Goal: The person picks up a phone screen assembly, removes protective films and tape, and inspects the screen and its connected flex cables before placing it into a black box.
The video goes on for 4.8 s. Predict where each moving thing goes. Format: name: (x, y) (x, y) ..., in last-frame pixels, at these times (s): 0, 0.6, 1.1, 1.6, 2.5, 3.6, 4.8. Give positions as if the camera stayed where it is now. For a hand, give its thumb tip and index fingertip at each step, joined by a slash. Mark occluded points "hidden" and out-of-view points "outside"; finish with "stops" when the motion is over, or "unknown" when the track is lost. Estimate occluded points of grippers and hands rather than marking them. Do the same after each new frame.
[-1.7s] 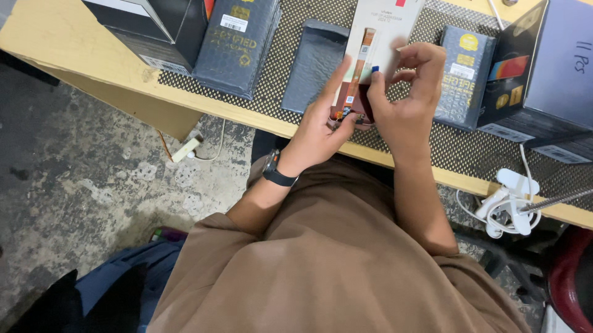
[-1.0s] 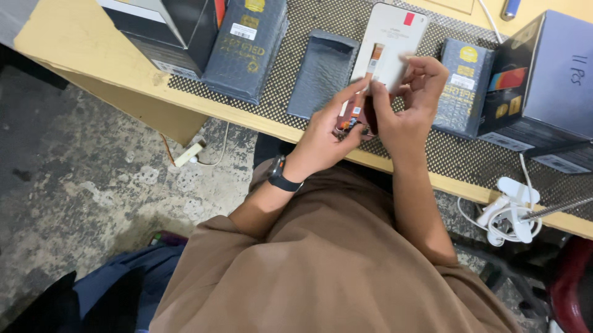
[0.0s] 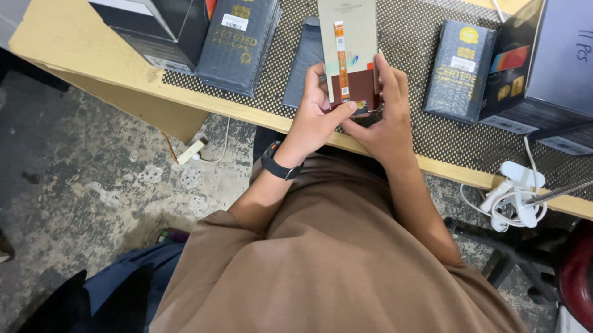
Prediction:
phone screen assembly: (350, 44) (349, 41) (353, 41) (374, 56) (399, 93) (387, 78) (394, 105)
left hand: (354, 102)/(339, 70) (351, 105)/(336, 65) (349, 104)/(339, 58) (354, 117)/(350, 67) (362, 145)/(373, 98) (377, 156)/(365, 81) (389, 161)/(402, 161)
right hand: (344, 112)/(380, 55) (348, 114)/(382, 65) (372, 112)/(378, 86) (387, 105)/(400, 94) (452, 80)/(486, 74) (392, 89)/(438, 39) (390, 123)/(409, 51)

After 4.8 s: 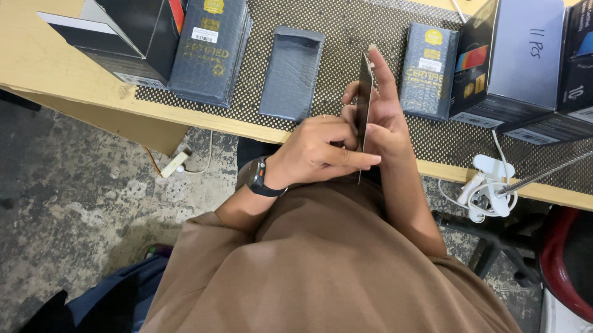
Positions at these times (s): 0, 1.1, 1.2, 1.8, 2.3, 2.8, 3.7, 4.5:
phone screen assembly: (365, 106) (358, 97) (364, 91) (332, 60) (361, 64) (369, 60) (363, 71) (370, 73)
left hand: (364, 162)/(376, 160) (324, 108)/(339, 70) (317, 130)/(349, 111) (291, 92)/(293, 81) (313, 98)/(316, 77) (316, 98)/(320, 89) (318, 103)/(324, 87) (322, 107)/(329, 93)
right hand: (363, 124)/(376, 53) (352, 104)/(400, 44) (362, 94)/(410, 48) (399, 84)/(395, 83) (425, 65)/(423, 59) (388, 64)/(393, 76) (440, 76)/(438, 78) (440, 74)/(444, 84)

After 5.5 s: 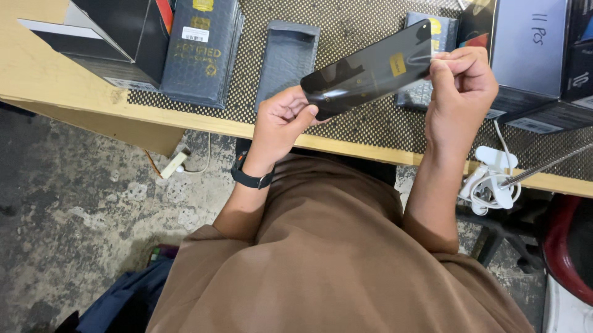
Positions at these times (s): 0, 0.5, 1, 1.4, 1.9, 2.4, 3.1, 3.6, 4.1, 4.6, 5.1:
phone screen assembly: (369, 71) (366, 68) (367, 70) (362, 73) (361, 73) (356, 67) (344, 53) (338, 42) (329, 38) (338, 18) (361, 28)
left hand: (317, 108)/(321, 95) (313, 106)/(317, 98) (313, 106)/(317, 99) (311, 108)/(316, 103) (309, 107)/(311, 97) (304, 104)/(307, 93) (302, 102)/(301, 85) (301, 98)/(298, 81) (279, 77)/(284, 86) (300, 88)/(299, 83) (322, 94)/(325, 88)
right hand: (438, 59)/(441, 73) (434, 58)/(437, 67) (444, 50)/(452, 41) (418, 39)/(454, 24) (405, 71)/(434, 42) (388, 74)/(427, 46) (319, 89)/(361, 34) (306, 88)/(328, 46) (286, 102)/(308, 56) (332, 89)/(339, 53) (358, 86)/(355, 68)

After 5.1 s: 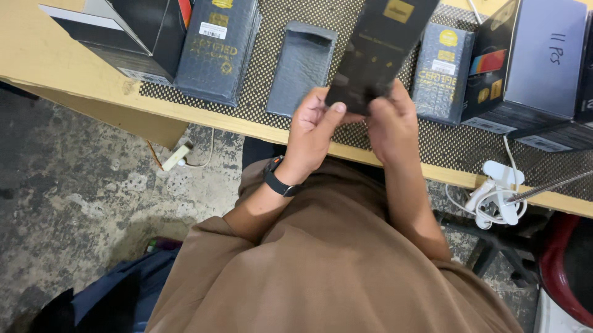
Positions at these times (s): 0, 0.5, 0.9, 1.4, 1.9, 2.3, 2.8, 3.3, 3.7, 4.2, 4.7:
phone screen assembly: (384, 41) (372, 60) (360, 61) (355, 63) (351, 58) (344, 58) (360, 52) (353, 56) (362, 62) (345, 62) (341, 61)
left hand: (340, 104)/(342, 98) (342, 99)/(347, 94) (321, 85)/(340, 78) (330, 95)/(334, 70) (342, 103)/(339, 69) (336, 98)/(335, 68) (341, 106)/(334, 71) (330, 111)/(328, 70) (336, 113)/(338, 75) (333, 108)/(325, 69) (328, 108)/(319, 71)
right hand: (374, 97)/(373, 79) (349, 117)/(352, 103) (350, 122)/(352, 111) (349, 122)/(350, 116) (363, 111)/(354, 91) (323, 140)/(378, 70) (347, 125)/(362, 89) (340, 132)/(348, 100) (349, 123)/(360, 91) (338, 126)/(364, 87) (365, 118)/(362, 92)

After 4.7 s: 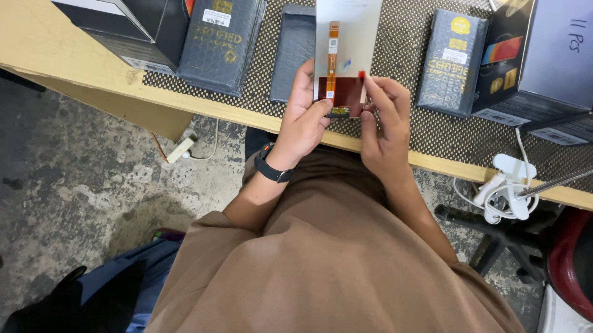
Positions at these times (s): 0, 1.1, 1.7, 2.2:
phone screen assembly: (346, 48) (392, 60) (428, 101) (465, 118)
empty gray bubble sleeve: (293, 52) (293, 52) (293, 52) (302, 104)
left hand: (332, 98)/(323, 59) (355, 108)/(373, 72) (376, 125)/(385, 86) (341, 122)/(330, 97)
right hand: (369, 107)/(367, 80) (372, 131)/(401, 82) (425, 114)/(431, 93) (453, 134)/(466, 113)

